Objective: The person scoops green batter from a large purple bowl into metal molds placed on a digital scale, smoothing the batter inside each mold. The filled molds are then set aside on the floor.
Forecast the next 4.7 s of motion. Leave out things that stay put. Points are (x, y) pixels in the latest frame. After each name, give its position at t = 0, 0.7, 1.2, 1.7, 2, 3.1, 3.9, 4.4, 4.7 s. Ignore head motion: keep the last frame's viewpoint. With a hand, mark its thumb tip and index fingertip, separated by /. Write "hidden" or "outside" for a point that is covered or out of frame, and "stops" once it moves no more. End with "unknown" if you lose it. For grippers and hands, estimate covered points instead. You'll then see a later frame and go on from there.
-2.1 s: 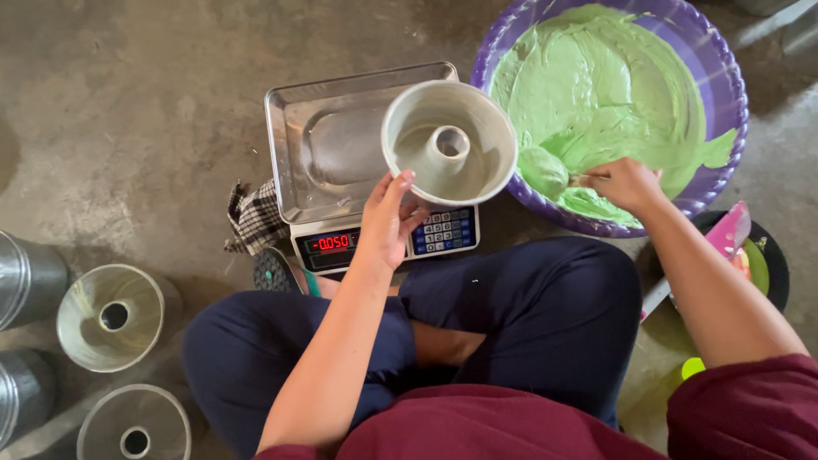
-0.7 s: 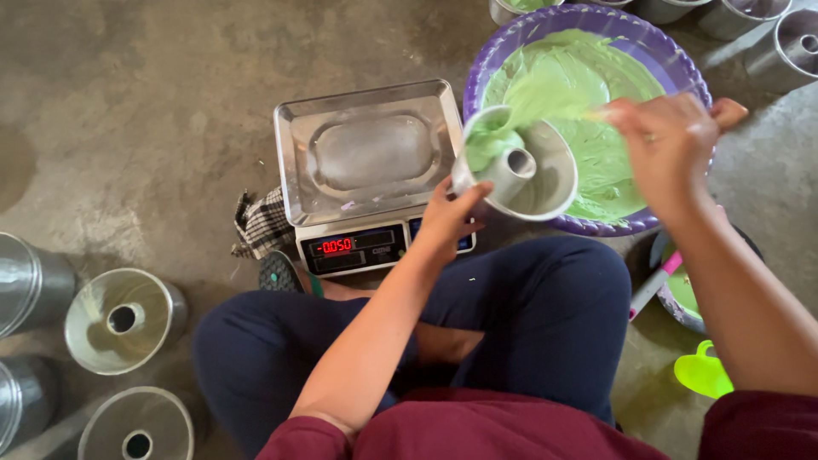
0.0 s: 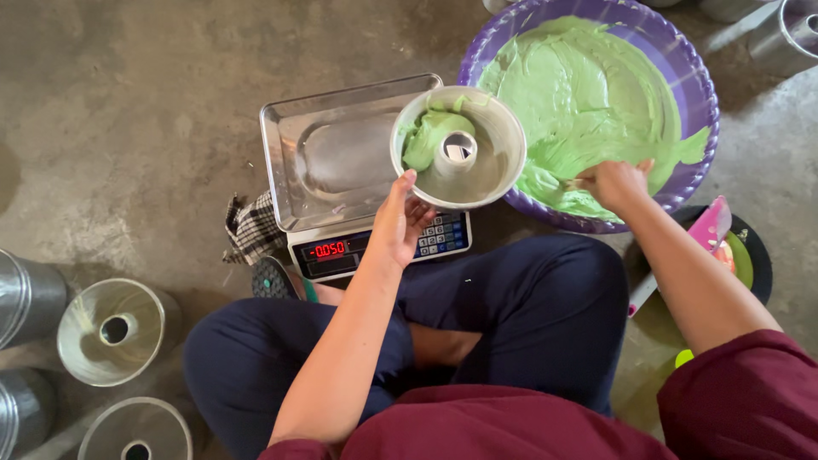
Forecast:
round metal tube cake mold: (458, 148) (484, 148) (423, 152) (360, 153) (352, 154) (352, 154) (352, 154) (369, 149) (376, 142)
batter-coated white spoon: (569, 183) (538, 93) (452, 110) (423, 95) (429, 110) (569, 185) (497, 120) (352, 133) (347, 116)
left hand: (408, 176)/(418, 182) (462, 178)/(462, 180) (404, 183)/(413, 182) (353, 191)/(345, 188) (294, 225)/(293, 216) (486, 164)/(487, 156) (335, 210)/(330, 206) (346, 179)/(333, 164) (344, 170)/(335, 157)
right hand: (578, 184)/(581, 178) (575, 97)/(577, 98) (487, 102)/(478, 94) (438, 121)/(427, 119) (446, 138)/(433, 132) (571, 187)/(577, 187) (519, 128)/(521, 124) (355, 125)/(357, 125) (355, 123)/(342, 111)

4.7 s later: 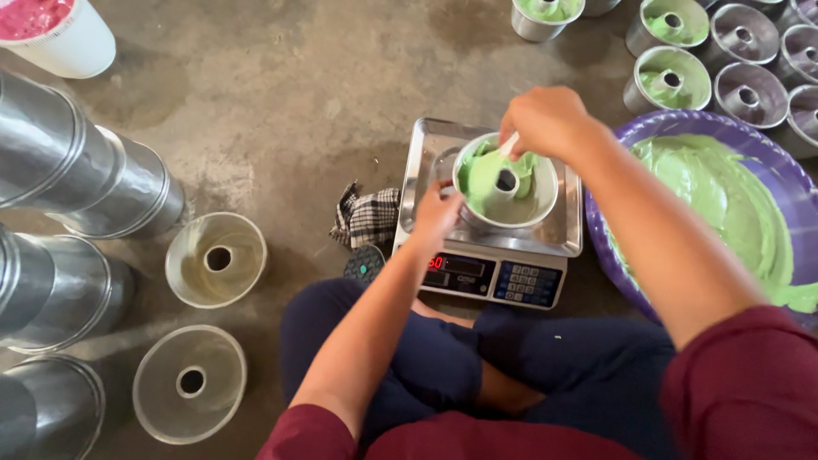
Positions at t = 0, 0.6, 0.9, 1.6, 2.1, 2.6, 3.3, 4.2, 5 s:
round metal tube cake mold: (505, 183) (496, 184) (492, 192) (478, 175) (484, 184) (487, 186) (499, 165) hidden (658, 71)
batter-coated white spoon: (502, 153) (506, 131) (470, 149) (502, 135) (510, 153) (518, 163) (539, 129) (629, 77) (445, 188)
left hand: (462, 196)/(455, 182) (457, 209)/(447, 206) (447, 187)/(444, 182) (442, 204)/(436, 200) (439, 206)/(439, 208) (443, 207)/(447, 213) (450, 177)/(446, 171) (557, 118)/(558, 95) (398, 234)/(399, 212)
right hand: (507, 162)/(499, 147) (527, 125)/(532, 109) (481, 139)/(488, 126) (525, 121)/(529, 129) (534, 148)/(534, 151) (539, 160)/(538, 160) (560, 152)/(566, 145) (619, 97)/(610, 107) (446, 230)/(443, 228)

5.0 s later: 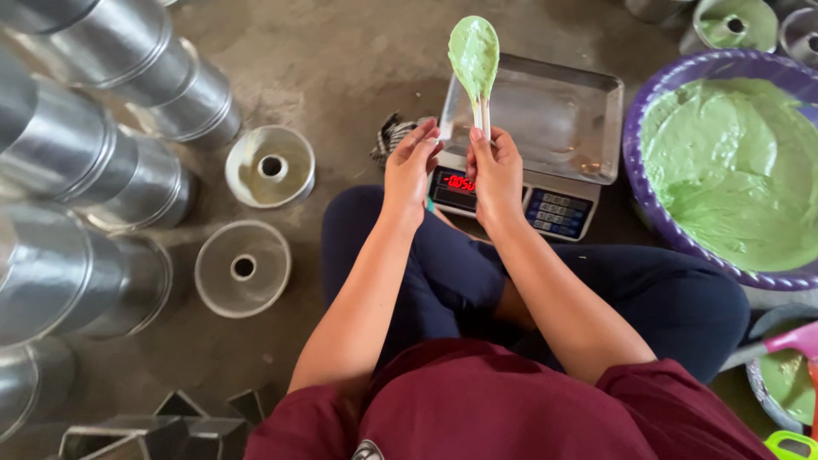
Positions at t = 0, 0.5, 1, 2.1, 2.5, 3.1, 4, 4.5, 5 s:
batter-coated white spoon: (478, 89) (348, 85) (364, 81) (672, 222) (680, 226) (789, 121) (789, 135) (735, 235) (715, 168)
round metal tube cake mold: (271, 167) (271, 167) (292, 132) (613, 132) (616, 112) (684, 147) (714, 153) (670, 122) (663, 114)
left hand: (430, 140)/(432, 122) (308, 187)/(315, 188) (309, 169)/(311, 176) (535, 157)/(537, 163) (533, 146)/(534, 149) (615, 166)/(592, 168) (631, 175)/(603, 172) (560, 151)/(561, 164) (566, 156)/(553, 160)
right hand: (475, 130)/(473, 132) (356, 116)/(362, 136) (376, 116)/(375, 131) (707, 231)/(693, 229) (702, 234)/(700, 232) (802, 142)/(796, 136) (804, 162)/(813, 153) (757, 236)/(738, 234) (726, 182)/(712, 188)

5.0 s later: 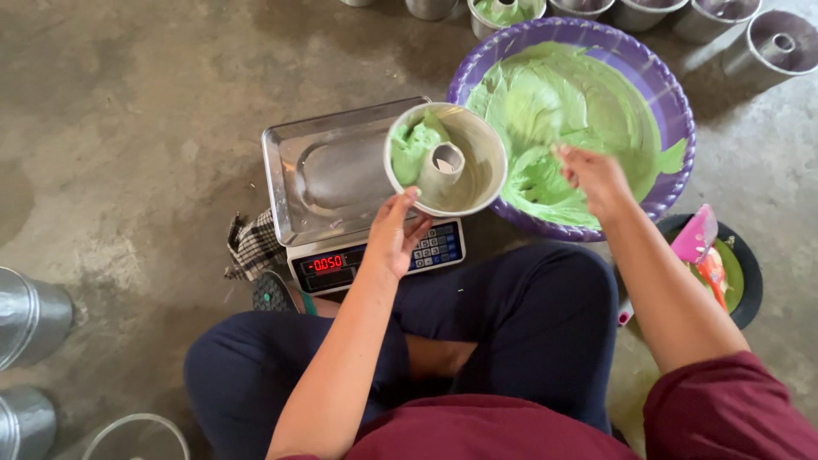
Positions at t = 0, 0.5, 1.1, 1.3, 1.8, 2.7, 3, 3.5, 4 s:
batter-coated white spoon: (547, 141) (513, 98) (405, 121) (450, 93) (606, 214) (618, 203) (486, 138) (367, 193) (489, 160)
round metal tube cake mold: (445, 160) (450, 165) (345, 189) (346, 178) (346, 178) (346, 178) (346, 178) (362, 166) (363, 160)
left hand: (412, 193)/(409, 193) (444, 188)/(430, 188) (363, 202)/(353, 200) (392, 218)/(388, 214) (498, 229)/(496, 221) (442, 226)/(440, 217) (336, 203)/(319, 202) (364, 206)/(348, 191) (437, 222)/(431, 209)
right hand: (560, 150)/(554, 158) (541, 102)/(542, 100) (420, 139)/(409, 143) (464, 118)/(449, 112) (640, 241)/(627, 226) (640, 218)/(633, 208) (514, 164)/(507, 148) (386, 202)/(380, 196) (501, 183)/(496, 175)

